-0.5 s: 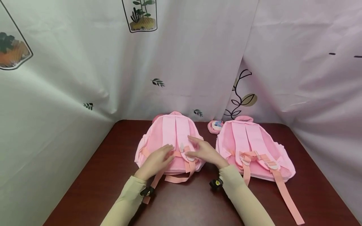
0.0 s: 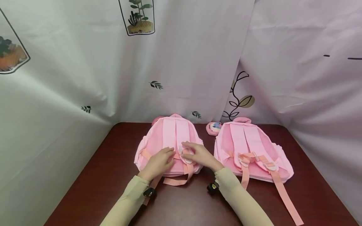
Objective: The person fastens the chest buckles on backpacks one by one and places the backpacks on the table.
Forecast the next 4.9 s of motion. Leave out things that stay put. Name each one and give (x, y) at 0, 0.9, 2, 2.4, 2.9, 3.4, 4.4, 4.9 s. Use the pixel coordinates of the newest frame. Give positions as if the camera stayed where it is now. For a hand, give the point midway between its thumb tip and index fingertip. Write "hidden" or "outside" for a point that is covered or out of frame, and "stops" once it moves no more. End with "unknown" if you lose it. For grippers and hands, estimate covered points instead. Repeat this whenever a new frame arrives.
pronged chest buckle half on pink strap: hidden hidden (162, 162) (167, 163) (170, 164) (171, 158) (165, 146) (166, 144)
left hand: (172, 158) (164, 159) (159, 164) (162, 168) (167, 170) (168, 163) (162, 147) (162, 144)
right hand: (179, 151) (179, 153) (179, 155) (179, 155) (179, 156) (179, 155) (175, 159) (175, 155)

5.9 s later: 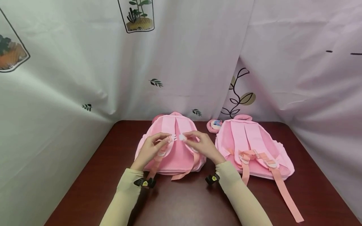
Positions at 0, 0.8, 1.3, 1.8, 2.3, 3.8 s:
left hand: (167, 139) (168, 141) (170, 143) (171, 143) (171, 144) (175, 145)

